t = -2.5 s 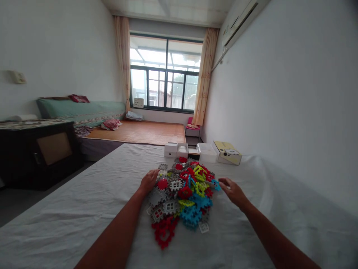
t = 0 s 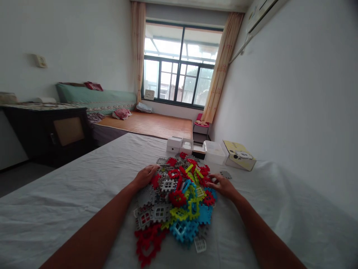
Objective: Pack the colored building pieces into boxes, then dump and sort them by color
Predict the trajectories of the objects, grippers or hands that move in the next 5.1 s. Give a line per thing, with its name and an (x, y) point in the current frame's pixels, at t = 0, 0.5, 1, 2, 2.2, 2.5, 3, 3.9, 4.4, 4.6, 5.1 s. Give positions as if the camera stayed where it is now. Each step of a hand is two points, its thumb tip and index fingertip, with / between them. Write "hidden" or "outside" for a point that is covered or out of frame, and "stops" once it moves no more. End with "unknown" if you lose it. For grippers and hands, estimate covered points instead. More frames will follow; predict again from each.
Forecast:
red building frame piece: (206, 182) (230, 174) (240, 177) (264, 186) (264, 186) (264, 186) hidden hidden hidden hidden hidden
red toothed building piece: hidden hidden hidden hidden (202, 182) (204, 183) (224, 184) (259, 184) stops
red toothed building piece: hidden hidden hidden hidden hidden hidden hidden hidden hidden (192, 169) (229, 173)
right hand: (209, 183)/(209, 178) (234, 171)/(233, 174) (253, 186)/(250, 183) (214, 180)/(213, 180) (210, 183)/(207, 177) (205, 185)/(204, 180) unknown

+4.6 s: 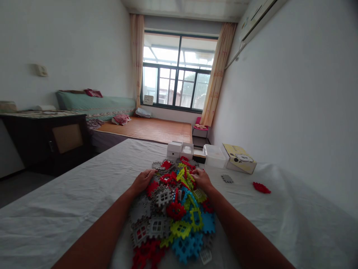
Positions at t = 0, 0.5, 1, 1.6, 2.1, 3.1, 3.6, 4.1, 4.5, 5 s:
red toothed building piece: (193, 173) (231, 177) (261, 185) stops
grey building frame piece: hidden hidden hidden hidden hidden (203, 169) (221, 174) (234, 178) (230, 177) (231, 178)
right hand: (191, 175)/(191, 174) (234, 174)/(233, 174) (270, 185)/(272, 183) (209, 180)/(205, 173) (186, 187)/(182, 180) (205, 170)/(201, 168) unknown

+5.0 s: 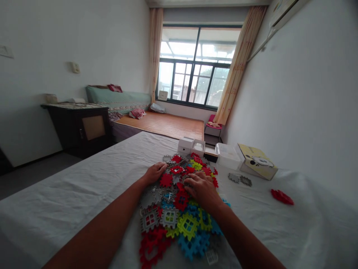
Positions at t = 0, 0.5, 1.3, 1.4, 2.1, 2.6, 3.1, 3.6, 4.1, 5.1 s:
grey toothed building piece: hidden (185, 186) (245, 180) (244, 179) (245, 178) (246, 180) hidden hidden hidden hidden
grey building frame piece: hidden hidden hidden hidden hidden (200, 178) (235, 169) (235, 175) stops
grey toothed building piece: hidden hidden hidden hidden hidden hidden hidden (203, 184) (203, 184) (250, 180)
right hand: (185, 189)/(183, 182) (185, 193)/(183, 189) (248, 181)/(247, 178) (245, 181)/(244, 178) (235, 179)/(231, 178) (199, 183)/(197, 174) (232, 169)/(237, 171) (236, 179)/(237, 175) (209, 174)/(208, 173) (245, 179)/(251, 179)

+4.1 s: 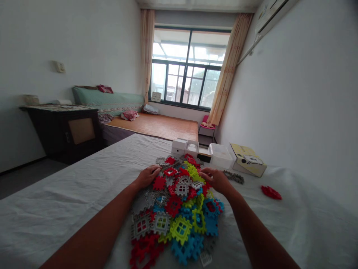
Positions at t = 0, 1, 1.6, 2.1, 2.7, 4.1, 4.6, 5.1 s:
grey toothed building piece: (197, 185) (242, 179) (238, 178) (238, 178) hidden hidden hidden hidden
grey window building tile: (182, 188) (182, 188) (182, 188) (186, 184) (228, 174) stops
grey toothed building piece: hidden hidden hidden hidden (185, 181) (243, 177) (238, 177) (237, 177)
right hand: (202, 175)/(202, 174) (238, 178)/(243, 178) (192, 181)/(191, 176) (190, 190)/(183, 184) (228, 174)/(230, 174) (239, 176)/(244, 174) (241, 176)/(241, 175) (190, 181)/(184, 178)

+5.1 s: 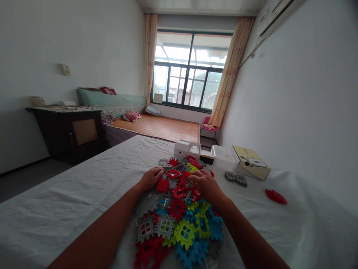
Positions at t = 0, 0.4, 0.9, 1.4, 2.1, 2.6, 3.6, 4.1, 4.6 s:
small grey building piece: hidden hidden hidden (199, 171) (239, 174) (240, 179) hidden hidden hidden
red square building tile: hidden hidden hidden hidden hidden hidden (197, 169) (289, 195) (276, 197)
left hand: (163, 172)/(166, 172) (164, 171)/(166, 172) (165, 170)/(168, 171) (165, 170)/(167, 172) (165, 172)/(169, 172) (165, 172)/(168, 172) (165, 172)/(167, 172) (165, 169)/(164, 167) (158, 168)/(158, 165)
right hand: (193, 183)/(187, 180) (192, 188)/(191, 187) (193, 190)/(188, 185) (205, 171)/(202, 170) (237, 171)/(236, 171) (194, 185)/(190, 183) (204, 170)/(204, 171) (294, 199)/(291, 196) (283, 201)/(279, 193)

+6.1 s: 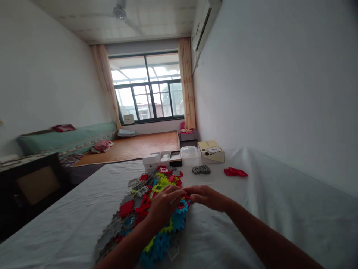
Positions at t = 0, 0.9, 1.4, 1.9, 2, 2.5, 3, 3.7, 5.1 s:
red toothed building piece: (187, 196) (226, 175) (227, 174) (227, 174) (227, 174) hidden hidden hidden hidden
red square building tile: hidden hidden hidden (158, 196) (171, 197) (230, 170) (228, 173) hidden hidden
left hand: (184, 198)/(189, 195) (131, 209)/(135, 202) (126, 205)/(132, 197) (153, 193)/(158, 191) (167, 192)/(171, 191) (171, 190)/(176, 186) (151, 212)/(155, 200) (136, 221)/(140, 197) (150, 201)/(153, 198)
right hand: (190, 201)/(180, 199) (227, 177)/(227, 171) (215, 182)/(211, 173) (193, 195)/(188, 189) (188, 201)/(183, 191) (231, 168)/(233, 168) (226, 172)/(225, 164) (220, 179)/(216, 174) (211, 182)/(206, 180)

